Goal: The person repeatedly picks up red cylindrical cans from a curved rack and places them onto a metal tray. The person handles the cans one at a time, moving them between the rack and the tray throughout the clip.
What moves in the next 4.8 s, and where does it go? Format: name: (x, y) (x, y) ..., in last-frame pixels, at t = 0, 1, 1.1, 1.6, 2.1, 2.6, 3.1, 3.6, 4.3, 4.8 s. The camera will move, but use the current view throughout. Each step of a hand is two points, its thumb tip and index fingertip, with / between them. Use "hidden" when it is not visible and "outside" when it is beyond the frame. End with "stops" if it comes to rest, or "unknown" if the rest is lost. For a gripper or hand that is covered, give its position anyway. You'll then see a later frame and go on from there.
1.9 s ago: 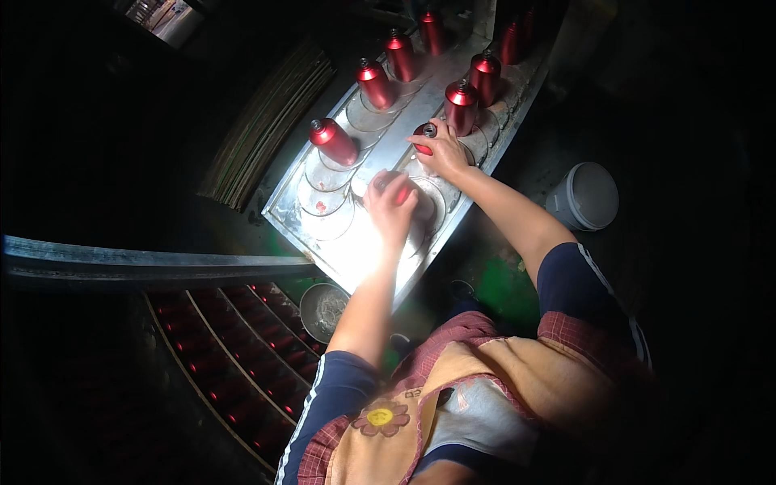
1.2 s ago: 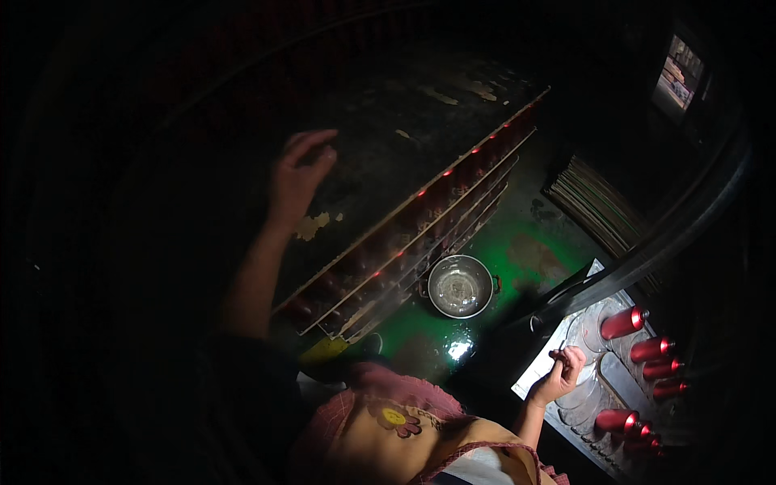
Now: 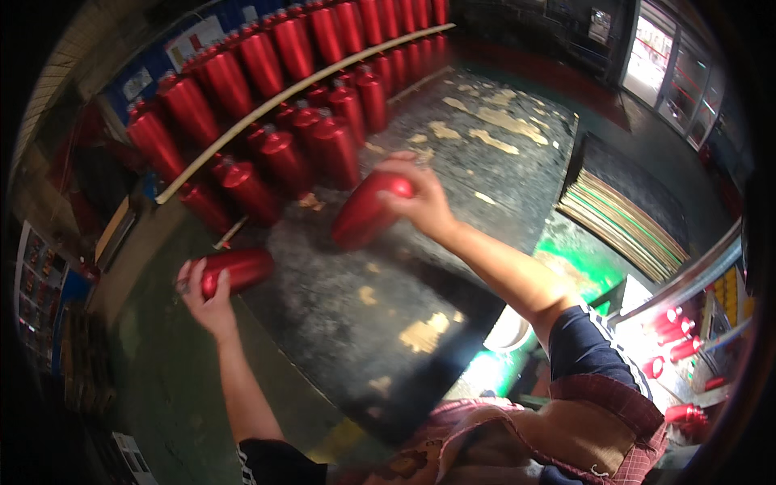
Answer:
red metallic bottle: (233, 272) (507, 266) (501, 261) (488, 253) (553, 309) (672, 296) (654, 294) (659, 302) stops
red metallic bottle: (369, 210) (592, 228) (595, 226) (623, 296) (681, 397) (685, 386) (697, 390) (697, 390) (697, 390) hidden
left hand: (223, 274)/(203, 261) (511, 262)/(531, 261) (507, 259)/(525, 258) (510, 253)/(526, 258) (596, 286)/(602, 296) (698, 288)/(700, 278) (671, 296)/(677, 290) (669, 315)/(668, 308) (549, 391)/(553, 384) (264, 181)/(257, 167)
right hand: (382, 200)/(382, 171) (588, 231)/(569, 225) (588, 229)/(573, 223) (626, 289)/(614, 281) (686, 396)/(690, 395) (677, 385)/(685, 378) (620, 477)/(629, 474) (647, 419)/(653, 415) (592, 377)/(594, 370) (564, 276)/(563, 269)

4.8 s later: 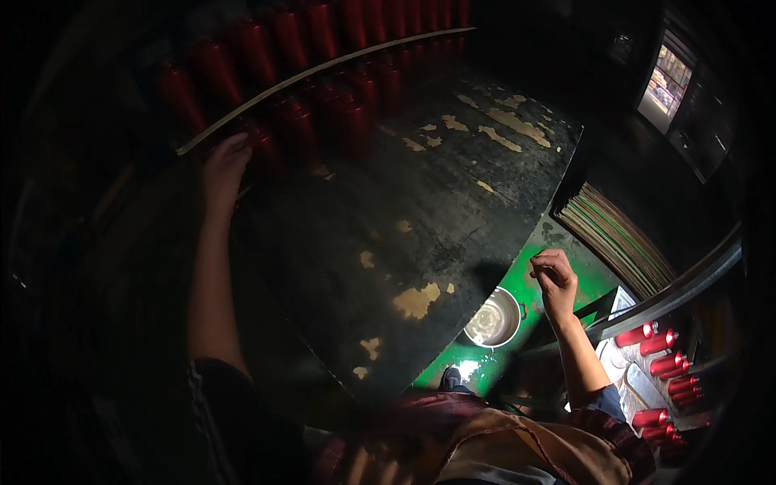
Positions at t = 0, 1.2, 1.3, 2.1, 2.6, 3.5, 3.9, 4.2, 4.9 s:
red metallic bottle: (261, 148) (286, 178) (289, 180) (313, 218) (352, 249) (334, 245) (416, 348) (490, 314) (467, 231)
red metallic bottle: (298, 131) (302, 133) (304, 136) (350, 170) (412, 215) (408, 205) (408, 205) (408, 205) hidden
red metallic bottle: hidden (323, 119) (324, 119) (449, 160) (467, 177) stops
red metallic bottle: hidden (357, 136) (361, 137) (504, 172) (527, 186) (511, 172) (569, 256) (563, 260) (563, 233)
left hand: (246, 147)/(243, 135) (292, 108)/(288, 107) (294, 108)/(290, 106) (327, 156)/(329, 140) (394, 194)/(398, 168) (339, 244)/(339, 210) (388, 337)/(371, 281) (491, 281)/(511, 273) (487, 241)/(498, 241)
right hand: (535, 272)/(533, 264) (314, 92)/(320, 86) (313, 93)/(321, 92) (460, 127)/(451, 120) (491, 129)/(487, 121) (507, 162)/(509, 134) (596, 254)/(598, 245) (593, 265)/(578, 261) (577, 246)/(561, 235)

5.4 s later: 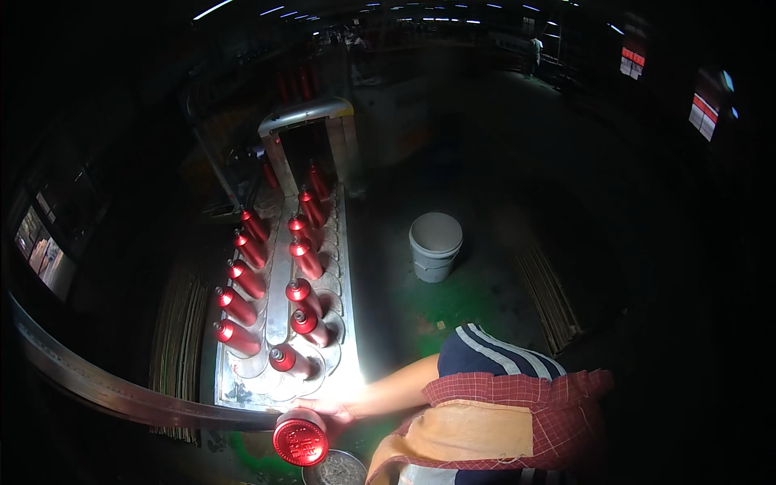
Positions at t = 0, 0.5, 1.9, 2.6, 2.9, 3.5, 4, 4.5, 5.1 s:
red metallic bottle: (347, 481) (390, 365) (256, 281) hidden hidden hidden hidden hidden hidden
red metallic bottle: (302, 435) (470, 257) (256, 203) hidden hidden hidden hidden hidden hidden
left hand: (303, 426)/(308, 414) (379, 306)/(385, 298) (259, 237)/(255, 235) (301, 231)/(298, 222) (305, 203)/(298, 197) (455, 264)/(449, 263) (480, 403)/(477, 402) (500, 457)/(494, 453) unknown
right hand: (286, 401)/(281, 432) (467, 240)/(452, 244) (255, 210)/(246, 203) (306, 171)/(299, 169) (389, 175)/(381, 168) (454, 249)/(442, 246) (476, 402)/(458, 408) (493, 454)/(479, 463) (480, 482)/outside

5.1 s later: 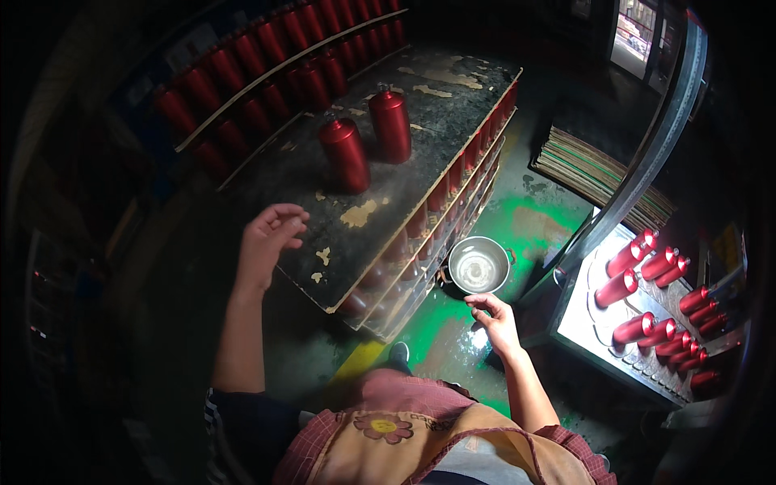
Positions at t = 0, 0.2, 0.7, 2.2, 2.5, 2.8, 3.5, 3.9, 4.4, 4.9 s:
red metallic bottle: (344, 155) (344, 155) (344, 150) (337, 143) (313, 145) (285, 179) (293, 176) (297, 174) (280, 219) (424, 230)
red metallic bottle: (389, 125) (389, 125) (389, 125) (357, 116) (340, 116) (329, 157) stops
red metallic bottle: hidden hidden (301, 67) (318, 70) (352, 77) (376, 117) (385, 127) stops
red metallic bottle: hidden hidden (316, 55) (347, 72) (389, 73) (419, 110) (421, 104) (424, 102) (494, 142) (509, 154)
left hand: (298, 221)/(300, 208) (305, 129)/(305, 116) (376, 94)/(374, 84) (340, 105)/(333, 93) (322, 104)/(320, 94) (314, 135)/(316, 126) (283, 138)/(280, 122) (291, 182)/(285, 157) (233, 204)/(227, 192) (385, 201)/(412, 181)
right hand: (474, 313)/(467, 301) (446, 229)/(444, 212) (412, 104)/(410, 88) (313, 58)/(316, 57) (351, 59)/(352, 58) (372, 94)/(371, 90) (397, 71)/(391, 63) (419, 105)/(406, 82) (515, 142)/(508, 140) (517, 161)/(503, 157)

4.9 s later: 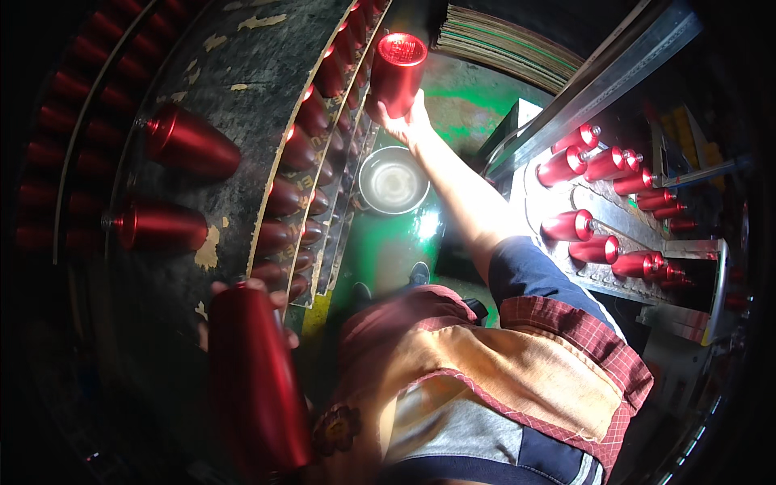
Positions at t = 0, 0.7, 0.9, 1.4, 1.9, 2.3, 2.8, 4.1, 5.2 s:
red metallic bottle: (257, 376) (335, 87) (346, 77) (494, 133) (650, 249) (666, 223) (681, 195) hidden hidden
red metallic bottle: (192, 142) hidden hidden hidden hidden hidden hidden hidden (202, 161)
red metallic bottle: (396, 75) (507, 159) (540, 203) (597, 335) (572, 384) (642, 340) (663, 259) hidden hidden
left hand: (206, 326)/(220, 283) (343, 97)/(361, 92) (366, 87)/(382, 89) (579, 189)/(578, 200) (668, 214)/(662, 228) (682, 195)/(673, 200) (685, 171)/(685, 164) (612, 304)/(611, 298) (153, 249)/(128, 218)
right hand: (411, 81)/(389, 81) (516, 142)/(498, 133) (548, 186)/(538, 171) (609, 332)/(612, 316) (576, 399)/(580, 383) (650, 355)/(652, 357) (664, 255)/(671, 251) (598, 332)/(602, 324) (174, 170)/(146, 150)

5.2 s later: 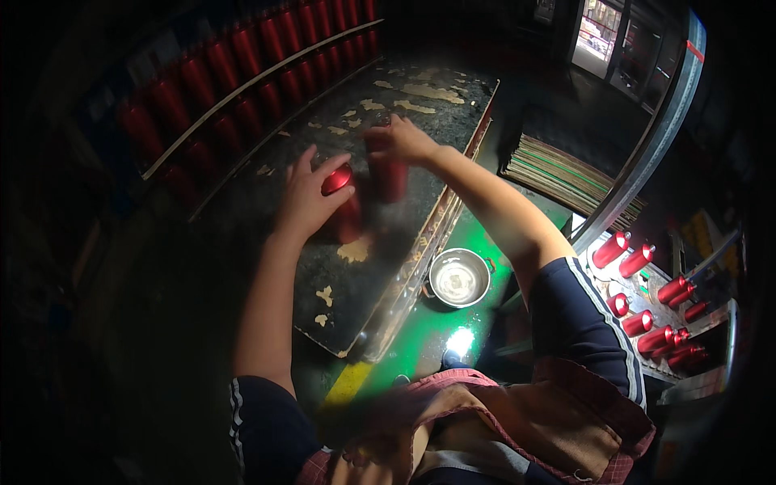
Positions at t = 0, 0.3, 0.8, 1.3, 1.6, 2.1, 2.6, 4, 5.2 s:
red metallic bottle: (342, 202) (340, 204) (457, 213) (448, 191) (438, 192) (469, 235) (647, 247) (645, 241) hidden
red metallic bottle: (387, 166) (419, 159) (498, 157) (512, 163) (506, 169) (590, 293) (617, 409) (662, 253) hidden
left hand: (347, 192)/(344, 157) (343, 198)/(336, 171) (448, 196)/(468, 192) (448, 194)/(463, 193) (443, 196)/(455, 194) (474, 217)/(482, 226) (651, 214)/(649, 209) (649, 234)/(651, 233) (298, 343)/(285, 331)
right hand: (376, 156)/(362, 130) (428, 148)/(428, 124) (512, 159)/(497, 163) (521, 168)/(502, 162) (518, 175)/(499, 165) (608, 290)/(594, 277) (622, 418)/(623, 401) (662, 253)/(664, 242) (537, 307)/(533, 301)

